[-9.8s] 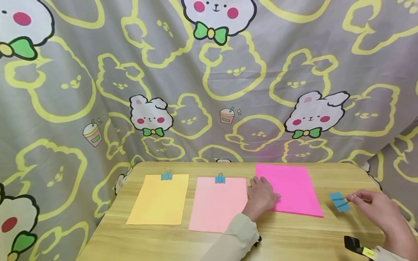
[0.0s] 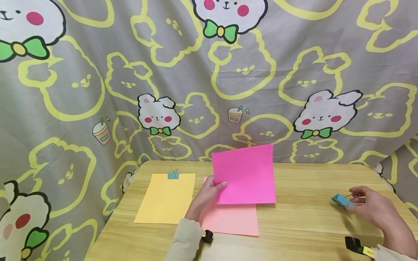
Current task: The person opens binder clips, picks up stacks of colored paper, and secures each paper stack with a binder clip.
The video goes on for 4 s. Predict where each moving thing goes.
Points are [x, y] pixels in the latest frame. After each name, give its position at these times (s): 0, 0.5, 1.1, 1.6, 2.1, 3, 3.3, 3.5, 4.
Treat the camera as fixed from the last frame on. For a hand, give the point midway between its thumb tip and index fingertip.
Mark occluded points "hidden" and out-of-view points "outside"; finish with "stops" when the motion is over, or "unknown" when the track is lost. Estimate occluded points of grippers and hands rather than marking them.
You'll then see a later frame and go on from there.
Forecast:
magenta paper stack: [245, 176] [246, 181] [248, 184] [249, 186] [251, 187] [254, 190] stops
blue binder clip: [342, 201] [331, 191] [321, 188] [309, 189] [302, 191] [294, 191] [291, 191] [289, 192] [285, 193]
left hand: [228, 184] [228, 185] [230, 188] [231, 189] [232, 191] [235, 193] stops
right hand: [353, 201] [343, 193] [333, 191] [322, 191] [314, 193] [306, 195] [303, 194] [301, 194] [296, 194]

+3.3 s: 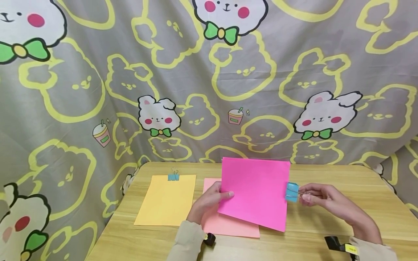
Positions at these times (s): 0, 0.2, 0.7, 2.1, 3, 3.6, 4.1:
magenta paper stack: [255, 192] [256, 192] [257, 192] [263, 186] [277, 198] [302, 219] hidden
blue binder clip: [292, 192] [290, 193] [286, 194] [290, 182] [298, 185] [308, 197] hidden
left hand: [236, 195] [236, 195] [237, 195] [243, 195] [240, 194] [229, 204] unknown
right hand: [304, 195] [302, 195] [297, 195] [302, 178] [306, 176] [309, 187] unknown

